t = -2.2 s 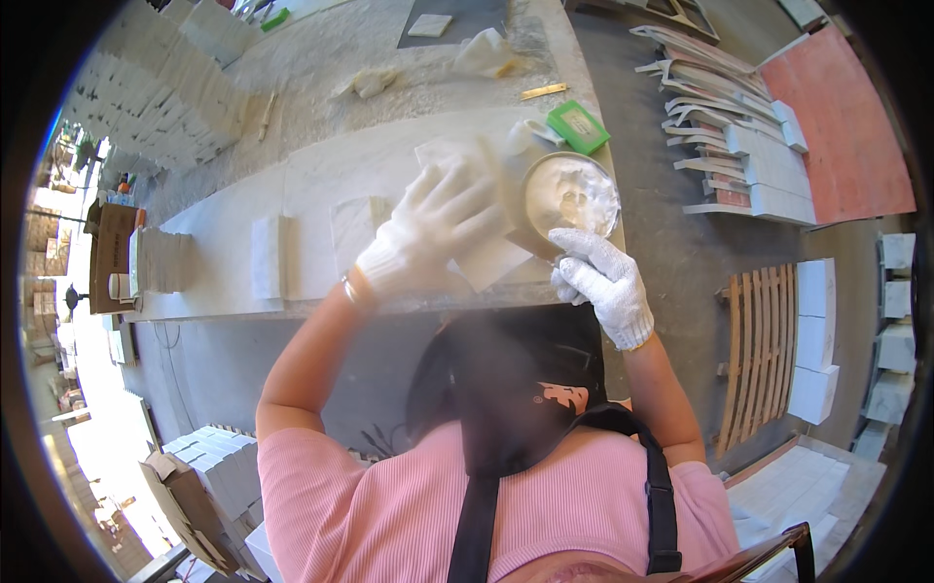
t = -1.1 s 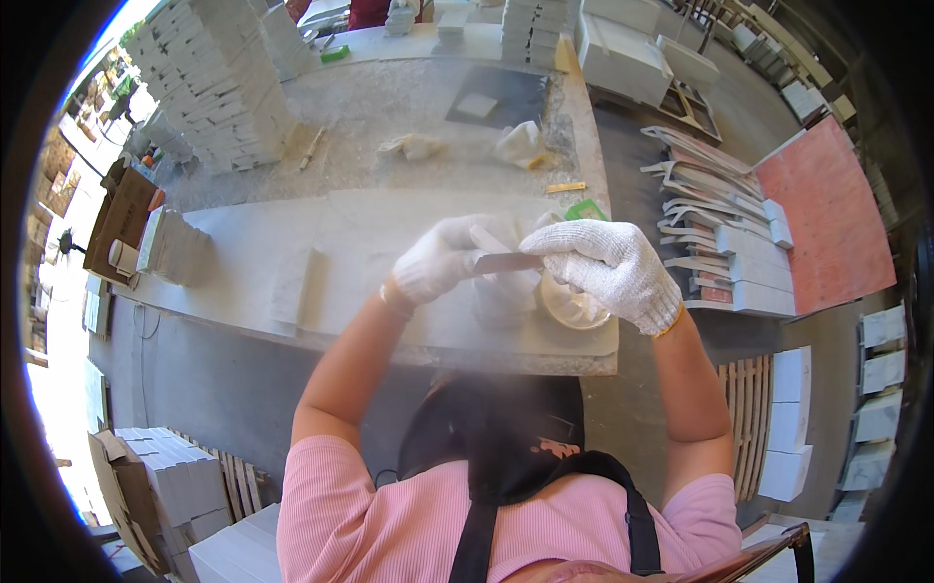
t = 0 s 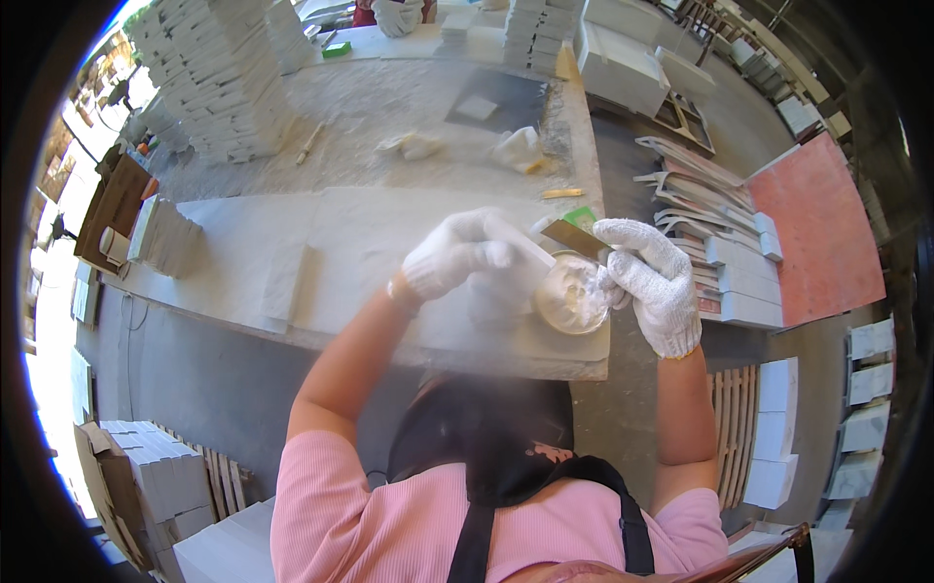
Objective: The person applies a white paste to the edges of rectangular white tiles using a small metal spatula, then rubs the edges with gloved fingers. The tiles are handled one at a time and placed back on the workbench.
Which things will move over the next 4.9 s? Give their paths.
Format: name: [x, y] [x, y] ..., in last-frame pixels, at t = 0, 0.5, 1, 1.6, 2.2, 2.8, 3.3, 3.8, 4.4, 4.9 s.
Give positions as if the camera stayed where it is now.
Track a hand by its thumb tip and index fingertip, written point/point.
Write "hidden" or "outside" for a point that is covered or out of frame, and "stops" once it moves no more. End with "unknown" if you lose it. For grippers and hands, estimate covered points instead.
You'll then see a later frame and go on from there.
white rectangular tile: [517, 243] [495, 292] [502, 284] [500, 286] [510, 293] [517, 297] [513, 297] stops
small metal spatula: [576, 239] [617, 303] [560, 352] [605, 325] [595, 312] hidden hidden hidden hidden hidden
green sanding block: [578, 220] [578, 220] [578, 220] [578, 220] [587, 229] [571, 318] [568, 305] stops
left hand: [513, 253]/[520, 238] [523, 265]/[526, 246] [523, 350]/[507, 314] [468, 315]/[454, 300] [497, 327]/[517, 285] stops
right hand: [616, 263]/[599, 231] [626, 335]/[626, 302] [563, 378]/[564, 339] [611, 359]/[614, 324] [588, 240]/[607, 215] [584, 320]/[584, 289] [566, 309]/[581, 275] [566, 307]/[584, 268] [572, 308]/[589, 276] [558, 310]/[582, 268]

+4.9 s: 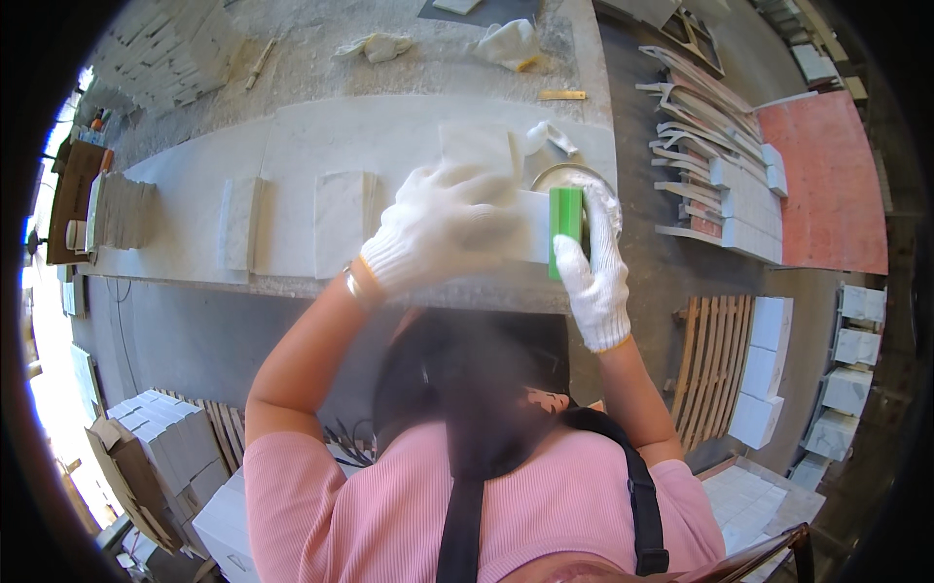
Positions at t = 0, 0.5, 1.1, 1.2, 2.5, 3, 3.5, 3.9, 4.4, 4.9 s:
white rectangular tile: [496, 226] [500, 223] [491, 219] [493, 219] [496, 317] [510, 320] stops
green sanding block: [566, 230] [572, 263] [584, 197] [594, 205] [589, 288] [580, 302] [587, 292] [569, 304] [579, 288] [633, 185]
left hand: [489, 259]/[508, 216] [487, 265]/[508, 216] [484, 260]/[505, 204] [485, 258]/[506, 197] [502, 286]/[503, 263] [517, 296]/[515, 264] [518, 293]/[515, 261] [511, 289]/[510, 257] [511, 286]/[509, 253] [511, 290]/[515, 261]
right hand: [557, 239]/[588, 188] [565, 266]/[590, 209] [577, 207]/[599, 162] [590, 211]/[603, 166] [585, 304]/[601, 240] [576, 303]/[604, 236] [571, 309]/[610, 232] [563, 311]/[606, 239] [566, 312]/[614, 234] [629, 193]/[658, 155]

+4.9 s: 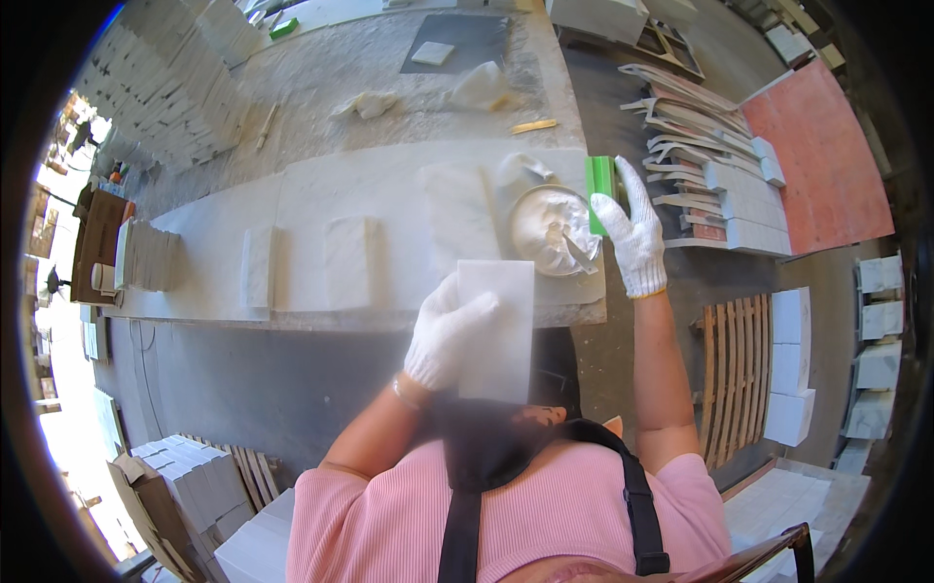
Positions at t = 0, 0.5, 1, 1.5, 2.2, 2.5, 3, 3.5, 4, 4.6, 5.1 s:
white rectangular tile: [495, 329] [468, 322] [496, 338] [498, 347] [466, 347] [462, 351] [435, 324] [420, 332] [347, 281] [349, 261] [352, 257]
green sanding block: [601, 194] [565, 166] stops
left hand: [493, 299]/[498, 276] [469, 296]/[468, 273] [494, 312]/[494, 284] [491, 312]/[500, 284] [455, 293]/[484, 285] [460, 298]/[473, 306] [434, 289]/[435, 264] [419, 296]/[420, 277] [343, 252]/[344, 239] [374, 237]/[343, 204] [379, 231]/[362, 221]
right hand: [597, 201]/[621, 162] [569, 163]/[586, 140] [554, 212]/[569, 166] [523, 320]/[506, 249] [480, 337]/[490, 236] [493, 255]/[509, 187] [537, 247]/[529, 221] [462, 310]/[458, 254] [502, 334]/[494, 309] [523, 324]/[517, 298] [517, 325]/[512, 300]

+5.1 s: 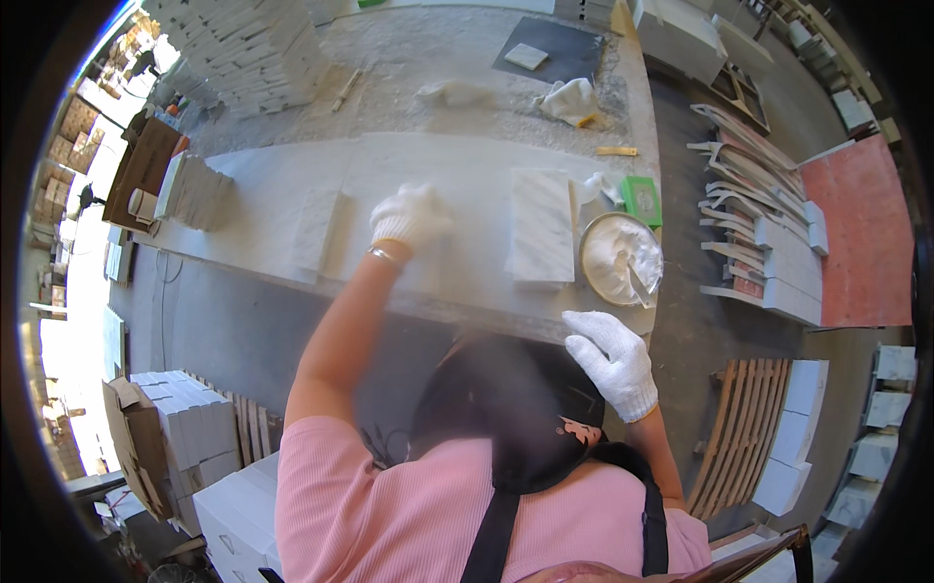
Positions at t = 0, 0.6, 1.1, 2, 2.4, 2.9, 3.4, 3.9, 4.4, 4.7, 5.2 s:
white tile with grey veins: [543, 226] [543, 236] [533, 222] [542, 255] [542, 258] [556, 299] [595, 343] [611, 347] [607, 357] [433, 272] [318, 232]
left hand: [447, 220]/[430, 206] [580, 222]/[575, 172] [575, 261]/[572, 220] [498, 290]/[498, 258] [487, 303]/[494, 285] [511, 323]/[519, 298] [564, 363]/[578, 329] [584, 360]/[601, 336] [578, 376]/[594, 343] [412, 276]/[425, 245] [312, 220]/[288, 204]
right hand: [572, 343]/[572, 318] [606, 308]/[603, 284] [619, 303]/[615, 281] [583, 308]/[572, 287] [568, 298]/[562, 297] [569, 350]/[570, 341] [625, 323]/[618, 307] [632, 327]/[639, 303] [635, 298]/[645, 277] [680, 301]/[678, 279] [657, 318]/[658, 295]

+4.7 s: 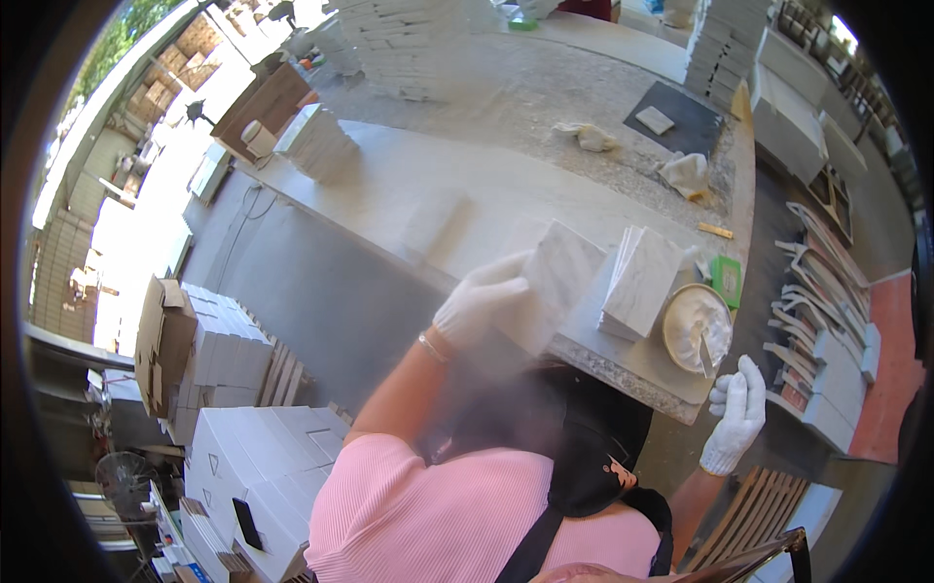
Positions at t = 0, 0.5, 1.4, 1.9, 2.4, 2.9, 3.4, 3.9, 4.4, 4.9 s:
white tile with grey veins: [547, 286] [432, 222] [440, 213] [440, 213] [440, 213] [440, 213] hidden hidden hidden hidden
white rectangular tile: [644, 281] [644, 281] [644, 281] [649, 288] [646, 291] [628, 328] [485, 233] [418, 221] [433, 217] [437, 214]
left hand: [523, 284]/[538, 262] [429, 209]/[409, 187] [631, 251]/[646, 218] [602, 360]/[630, 336] [587, 341]/[596, 320] [602, 359]/[603, 347] [452, 244]/[460, 235] [418, 214]/[394, 193] [452, 210]/[445, 178] [649, 274]/[665, 238]
right hand: [737, 377]/[741, 358] [713, 389]/[720, 369] [650, 368]/[663, 342] [650, 368]/[664, 341] [648, 343]/[663, 318] [631, 383]/[638, 357] [641, 383]/[649, 360] [642, 384]/[651, 360] [635, 390]/[641, 368] [649, 381]/[658, 357]

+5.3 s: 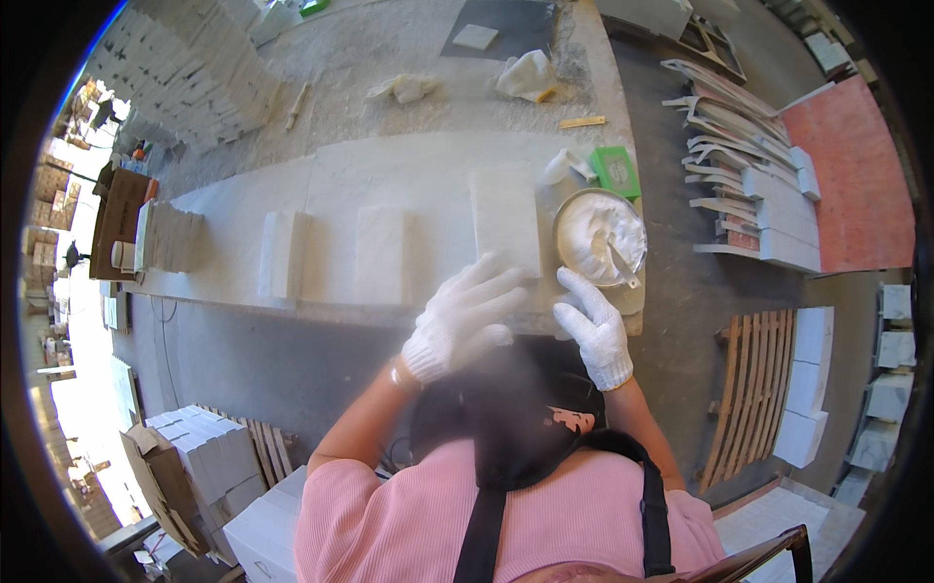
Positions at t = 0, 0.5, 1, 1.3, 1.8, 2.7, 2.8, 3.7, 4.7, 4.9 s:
white rectangular tile: [506, 226] [508, 229] [513, 258] [512, 260] [542, 336] [568, 315] [569, 314] [389, 262] [374, 255] [374, 255]
white rectangular tile: hidden hidden hidden hidden [508, 222] [508, 222] [508, 222] [508, 222] [506, 252] [510, 275]
left hand: [506, 321]/[517, 276] [475, 303]/[474, 269] [462, 308]/[474, 290] [470, 306]/[483, 288] [526, 356]/[534, 326] [533, 317]/[546, 311] [534, 317]/[547, 311] [364, 274]/[373, 253] [475, 294]/[475, 286] [491, 326]/[493, 322]
right hand: [561, 309]/[567, 271] [550, 317]/[547, 277] [562, 286]/[539, 291] [535, 297]/[526, 302] [565, 337]/[556, 320] [605, 293]/[586, 285] [606, 292]/[587, 283] [574, 298]/[561, 282] [551, 313]/[543, 293] [548, 310]/[538, 299]

